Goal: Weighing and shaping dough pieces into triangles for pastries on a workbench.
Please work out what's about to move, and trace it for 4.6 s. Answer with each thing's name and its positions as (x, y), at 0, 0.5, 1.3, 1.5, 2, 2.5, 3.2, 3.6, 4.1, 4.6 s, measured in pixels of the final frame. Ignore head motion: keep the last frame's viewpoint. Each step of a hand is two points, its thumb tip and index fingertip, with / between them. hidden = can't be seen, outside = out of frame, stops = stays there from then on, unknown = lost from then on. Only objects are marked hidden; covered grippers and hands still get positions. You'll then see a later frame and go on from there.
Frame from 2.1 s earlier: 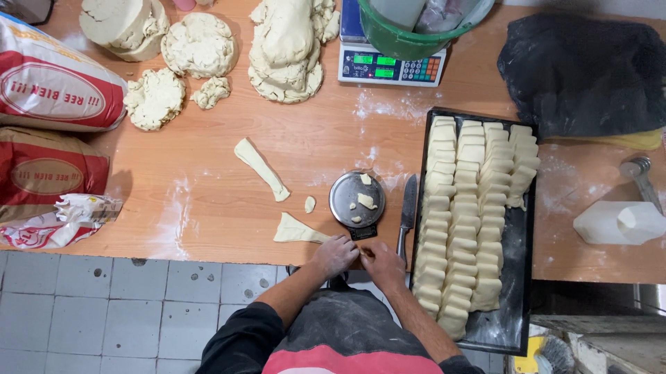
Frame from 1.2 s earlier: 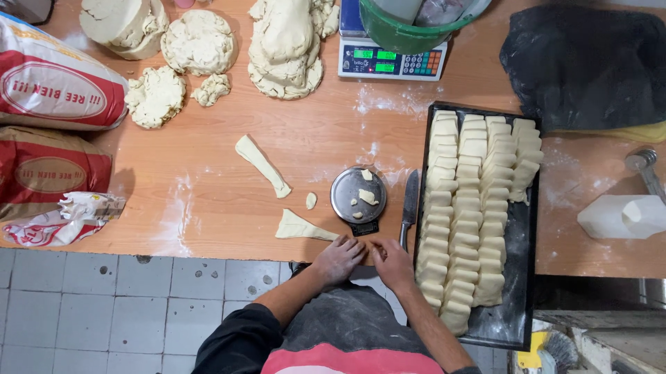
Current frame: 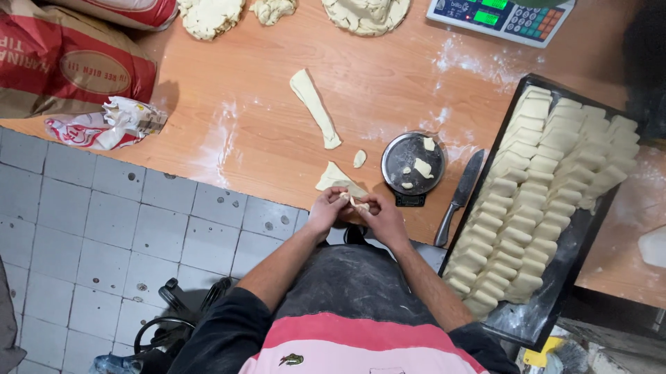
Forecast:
triangular dough piece: (337, 180) (337, 180) (343, 181) (343, 176) (344, 178) (351, 186) (339, 183) (335, 184) (339, 184) (337, 179)
small dough scrap: (354, 202) (356, 206) (346, 185) hidden hidden hidden hidden hidden hidden hidden
flat angular dough scrap: (423, 167) (423, 167) (423, 167) (423, 167) (423, 167) (420, 164) (337, 174) (334, 174) hidden hidden
left hand: (345, 195)/(346, 190) (355, 210)/(357, 202) (342, 183)/(343, 172) (340, 192)/(345, 183) (346, 202)/(349, 181) (350, 212)/(354, 187) (330, 174)/(328, 167) (330, 173)/(326, 166) (330, 179)/(331, 167) (335, 198)/(337, 180)
right hand: (359, 210)/(364, 203) (358, 210)/(359, 199) (349, 192)/(353, 187) (349, 192)/(354, 189) (352, 194)/(358, 186) (414, 174)/(429, 160) (339, 181)/(346, 176) (333, 185)/(337, 178) (344, 188)/(345, 182) (346, 182)/(349, 180)

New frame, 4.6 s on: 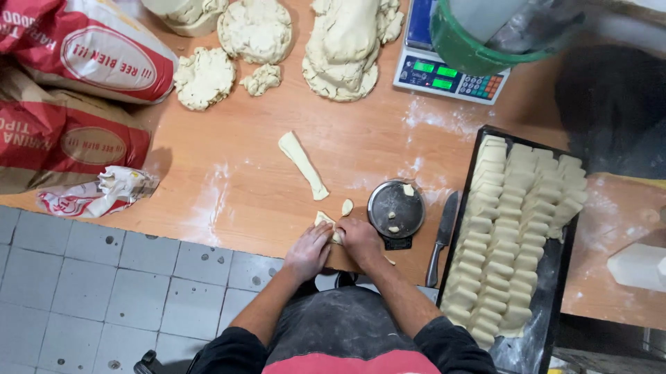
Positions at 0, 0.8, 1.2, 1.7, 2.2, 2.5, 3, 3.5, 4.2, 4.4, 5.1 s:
triangular dough piece: (329, 228) (331, 222) (338, 230) (327, 227) (326, 230) (322, 224) (327, 222) (330, 221) (342, 233) (342, 229) (338, 228)
oval dough scrap: (347, 207) (347, 207) (347, 203) (324, 223) hidden hidden hidden hidden hidden hidden hidden
left hand: (329, 247)/(331, 229) (323, 244)/(329, 227) (324, 246)/(326, 232) (303, 229)/(307, 222) (318, 232)/(324, 216) (305, 238)/(311, 221) (320, 251)/(323, 229) (329, 250)/(334, 228) (337, 253)/(343, 234) (336, 249)/(341, 231) (354, 272)/(354, 237)
right hand: (339, 230)/(341, 228) (344, 244)/(337, 227) (357, 210)/(352, 193) (334, 223)/(340, 215) (327, 233)/(330, 228) (325, 233)/(326, 225) (331, 231)/(334, 228) (342, 240)/(342, 233) (395, 233)/(398, 227) (394, 221)/(398, 213) (419, 195)/(416, 194)

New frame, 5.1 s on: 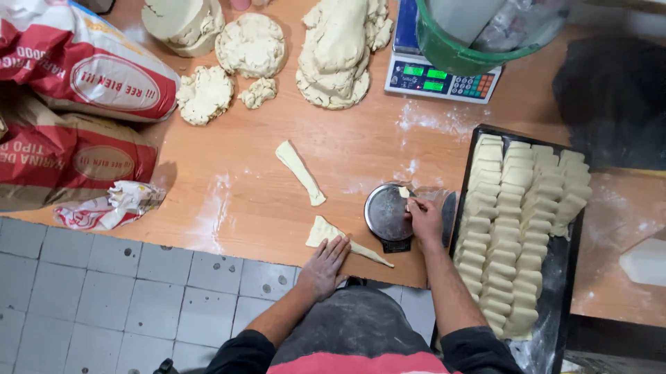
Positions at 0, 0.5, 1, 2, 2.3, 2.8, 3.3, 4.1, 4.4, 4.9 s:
triangular dough piece: (333, 236) (331, 235) (324, 230) (330, 235) (330, 235) (317, 232) (318, 235) stops
squarish dough scrap: (404, 192) (403, 190) (403, 191) (373, 260) (352, 280) (322, 244) (333, 240) (347, 235) (324, 261) hidden
left hand: (349, 278)/(347, 243) (353, 286)/(353, 247) (370, 260)/(372, 230) (374, 267)/(372, 253) (347, 280)/(344, 276) (319, 244)/(315, 241) (318, 245)/(303, 234) (307, 250)/(309, 243) (320, 264)/(320, 260) (308, 244)/(299, 243)
right hand: (411, 199)/(409, 197) (402, 190)/(413, 189) (403, 196)/(411, 195) (376, 261)/(377, 253) (352, 285)/(354, 276) (326, 247)/(328, 243) (329, 248)/(336, 242) (346, 239)/(344, 231) (325, 261)/(323, 257) (329, 235)/(331, 228)

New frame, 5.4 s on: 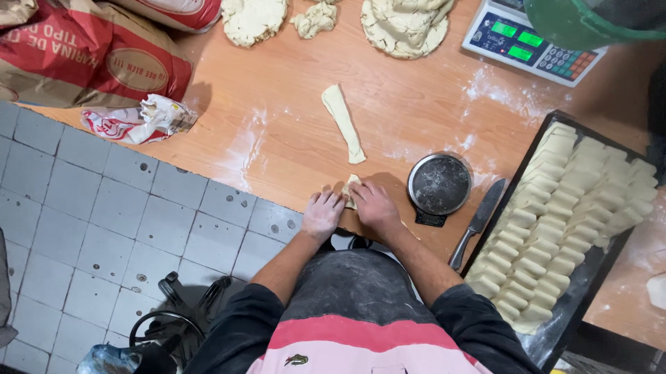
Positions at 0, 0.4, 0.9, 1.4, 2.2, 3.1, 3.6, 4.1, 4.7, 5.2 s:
triangular dough piece: (351, 193) (352, 197) (381, 204) (387, 217) (379, 208) (414, 249) (422, 256) (416, 256) (401, 229) (392, 209)
left hand: (339, 211)/(344, 197) (337, 218)/(346, 202) (377, 195)/(378, 171) (399, 214)/(401, 173) (358, 194)/(360, 184) (432, 215)/(413, 220) (446, 228)/(424, 232) (439, 226)/(422, 234) (425, 202)/(400, 202) (408, 171)/(384, 179)
right hand: (356, 204)/(351, 191) (369, 206)/(354, 189) (396, 202)/(387, 194) (420, 253)/(414, 240) (432, 242)/(428, 230) (423, 255)/(415, 254) (435, 258)/(426, 248) (427, 257)/(419, 265) (409, 252)/(406, 260) (408, 243)/(398, 247)

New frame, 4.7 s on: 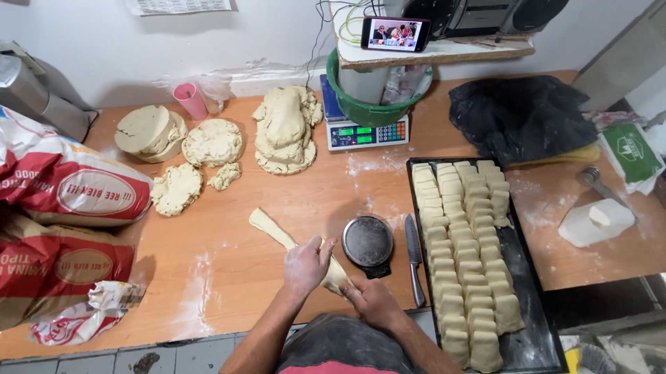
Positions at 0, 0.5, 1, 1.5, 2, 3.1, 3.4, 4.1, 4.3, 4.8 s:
triangular dough piece: (334, 274) (320, 263) (321, 257) (321, 254) (318, 254) (375, 241) (366, 239) stops
left hand: (333, 242)/(320, 252) (312, 227)/(302, 242) (299, 218)/(300, 239) (299, 215)/(300, 235) (295, 218)/(288, 239) (354, 234)/(347, 227) (345, 243)/(336, 229) (306, 276)/(299, 267) (304, 280)/(297, 270) (304, 285)/(297, 275)
right hand: (342, 286)/(348, 296) (339, 279)/(338, 290) (371, 278)/(370, 286) (378, 277)/(377, 285) (383, 277)/(381, 282) (432, 255)/(434, 256) (397, 240)/(395, 243) (413, 266)/(413, 266) (414, 276)/(412, 274) (419, 281)/(417, 279)

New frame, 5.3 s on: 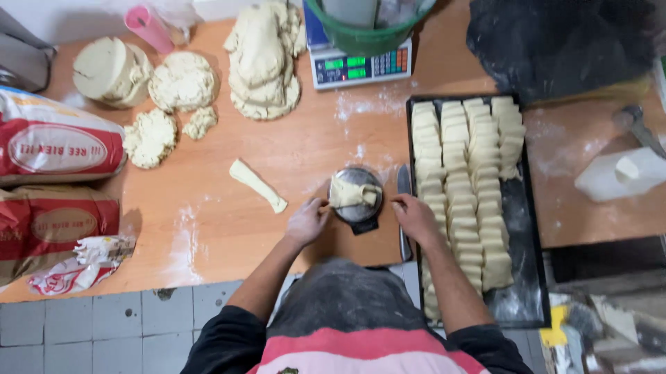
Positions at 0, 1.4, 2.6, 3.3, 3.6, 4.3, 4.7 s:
triangular dough piece: (352, 193) (356, 177) (399, 241) (529, 147) (525, 143) (520, 157) (520, 157)
left hand: (327, 210)/(324, 202) (339, 175)/(334, 170) (391, 233)/(391, 227) (516, 140)/(521, 126) (513, 136)/(519, 122) (303, 195)/(298, 185) (241, 174)/(235, 169)
right hand: (395, 203)/(395, 198) (397, 180)/(393, 170) (413, 248)/(408, 240) (518, 160)/(512, 165) (512, 159)/(513, 167) (466, 179)/(470, 176) (353, 221)/(356, 212)

